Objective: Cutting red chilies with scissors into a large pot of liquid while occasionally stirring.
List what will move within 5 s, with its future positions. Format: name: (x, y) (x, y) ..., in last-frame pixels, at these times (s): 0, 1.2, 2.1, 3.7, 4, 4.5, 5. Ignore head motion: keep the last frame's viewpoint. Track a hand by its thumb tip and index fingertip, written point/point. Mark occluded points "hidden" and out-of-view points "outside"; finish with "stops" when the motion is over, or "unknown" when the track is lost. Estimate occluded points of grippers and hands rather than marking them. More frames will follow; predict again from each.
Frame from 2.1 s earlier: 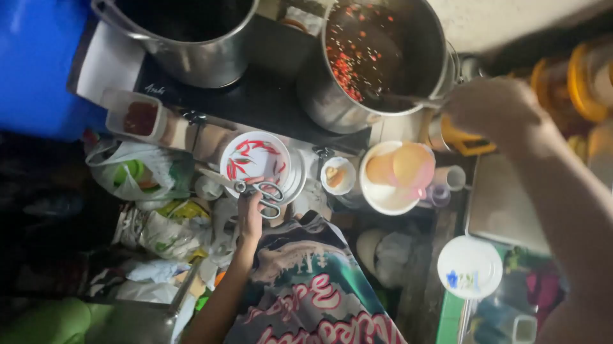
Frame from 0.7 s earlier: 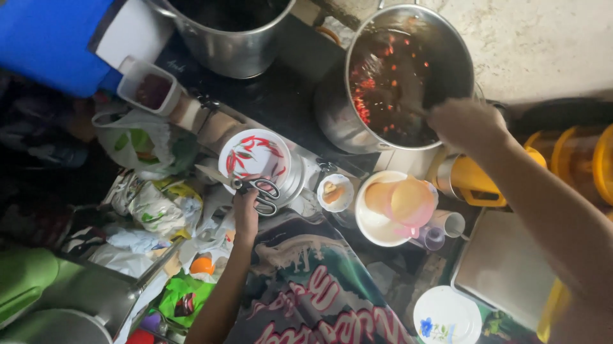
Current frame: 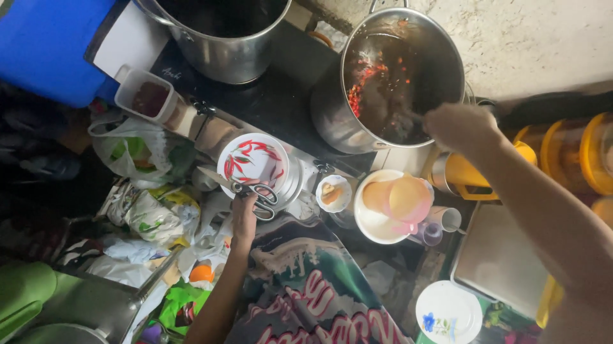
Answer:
long metal ladle: (414, 116) (400, 96) (414, 134) (480, 93) (445, 130) (399, 116) (412, 140)
left hand: (263, 190)/(259, 182) (262, 195)/(270, 190) (260, 189)/(256, 185) (269, 196)/(275, 191) (267, 194)/(272, 190) (270, 194)/(273, 186) (270, 192)/(274, 184)
right hand: (446, 130)/(446, 141) (430, 110)/(423, 119) (448, 153)/(446, 157) (575, 103)/(568, 97) (512, 141)/(508, 144) (423, 134)/(421, 144) (443, 152)/(442, 164)

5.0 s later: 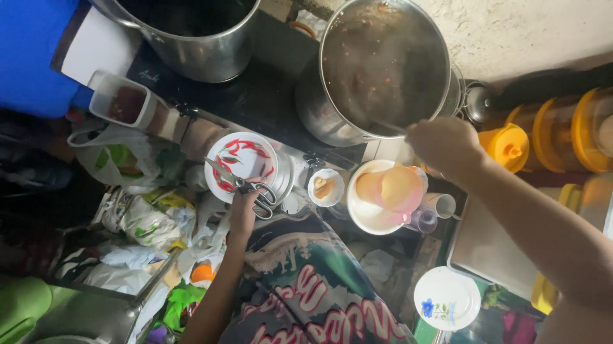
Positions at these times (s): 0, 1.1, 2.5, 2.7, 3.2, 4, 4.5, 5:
long metal ladle: (397, 128) (388, 89) (384, 98) (388, 100) (385, 98) (394, 89) (384, 120) (392, 126)
left hand: (258, 189)/(261, 180) (259, 189)/(260, 181) (257, 189)/(258, 178) (255, 192)/(256, 179) (259, 191)/(260, 183) (262, 194)/(262, 187) (260, 196)/(261, 189) (257, 202)/(257, 192)
right hand: (429, 139)/(428, 151) (415, 105)/(417, 117) (413, 112)/(413, 126) (417, 114)/(423, 126) (407, 116)/(405, 125) (422, 107)/(422, 117) (418, 135)/(418, 145) (425, 140)/(424, 149)

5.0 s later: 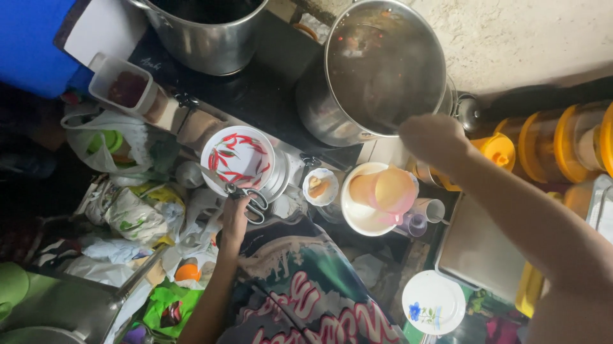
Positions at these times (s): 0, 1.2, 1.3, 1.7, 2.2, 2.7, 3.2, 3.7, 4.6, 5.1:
long metal ladle: (391, 127) (406, 94) (416, 108) (411, 122) (460, 91) (396, 127) (405, 108) (385, 89) (390, 112) (385, 89)
kitchen scissors with black and white handles: (236, 191) (237, 185) (235, 188) (237, 183) (241, 175) (234, 176) (239, 173) (239, 174) (235, 184) (236, 180)
left hand: (253, 198)/(253, 188) (253, 188)/(260, 186) (253, 191)/(258, 185) (254, 188)/(260, 182) (261, 185)/(263, 178) (253, 184)/(256, 180) (256, 182)/(261, 178) (258, 181)/(260, 178) (254, 191)/(257, 180) (258, 186)/(259, 180)
right hand: (422, 141)/(420, 150) (425, 106)/(428, 115) (421, 113)/(419, 115) (437, 135)/(425, 136) (600, 133)/(584, 133) (425, 122)/(422, 132) (409, 113)/(419, 128) (401, 105)/(399, 118) (414, 126)/(417, 136) (407, 102)/(410, 113)

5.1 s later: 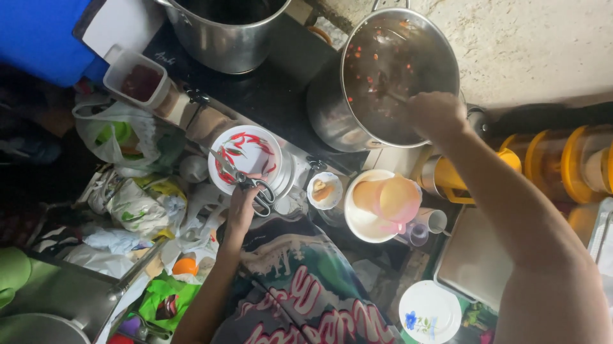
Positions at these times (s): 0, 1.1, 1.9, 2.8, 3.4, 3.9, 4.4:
long metal ladle: (397, 98) (400, 140) (394, 136) (429, 119) (462, 125) (405, 141) (414, 120)
right hand: (418, 113)/(421, 124) (433, 164)/(431, 170) (427, 157)/(424, 164) (462, 132)/(448, 142) (537, 130)/(495, 124) (434, 162)/(434, 166) (438, 135)/(438, 139)

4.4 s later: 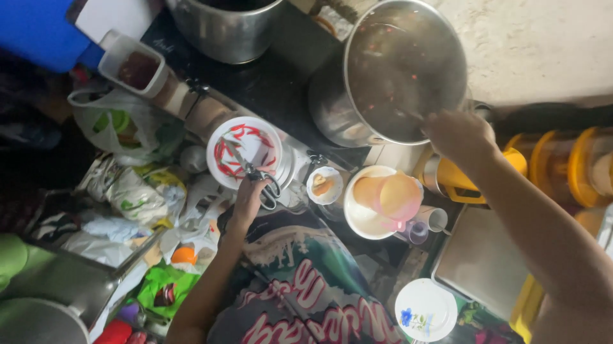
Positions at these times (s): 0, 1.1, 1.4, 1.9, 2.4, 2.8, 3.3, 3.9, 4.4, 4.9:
long metal ladle: (417, 117) (401, 108) (411, 117) (405, 104) (397, 136) (401, 105) (400, 112) (400, 141) (408, 116) (398, 109)
kitchen scissors with black and white handles: (252, 172) (241, 177) (237, 178) (237, 175) (236, 176) (236, 175) (242, 172) (236, 179) (234, 181) (245, 176)
left hand: (267, 182)/(273, 179) (254, 183)/(262, 179) (249, 184)/(257, 180) (251, 182)/(257, 177) (250, 183)/(257, 180) (255, 182)/(259, 178) (259, 179)/(264, 176) (250, 187)/(259, 182) (251, 194)/(256, 188) (261, 183)/(264, 179)
right hand: (441, 133)/(441, 137) (424, 122)/(425, 129) (431, 129)/(438, 134) (429, 120)/(424, 117) (432, 157)/(429, 157) (426, 122)/(431, 126) (420, 130)/(423, 141) (437, 157)/(429, 162) (438, 132)/(433, 133) (418, 128)/(418, 134)

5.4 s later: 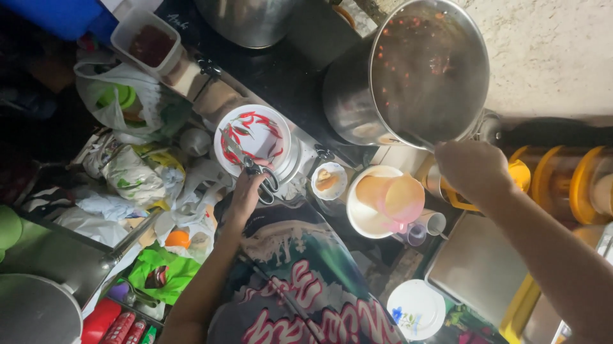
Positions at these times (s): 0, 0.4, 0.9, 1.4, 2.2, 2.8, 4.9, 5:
long metal ladle: (421, 142) (422, 100) (419, 142) (423, 115) (425, 120) (421, 99) (554, 126) (533, 115)
right hand: (454, 166)/(456, 169) (442, 120)/(443, 129) (460, 165)/(449, 169) (453, 139)/(446, 139) (452, 139)/(449, 139) (447, 120)/(441, 122) (550, 231)/(554, 210) (525, 226)/(529, 203)

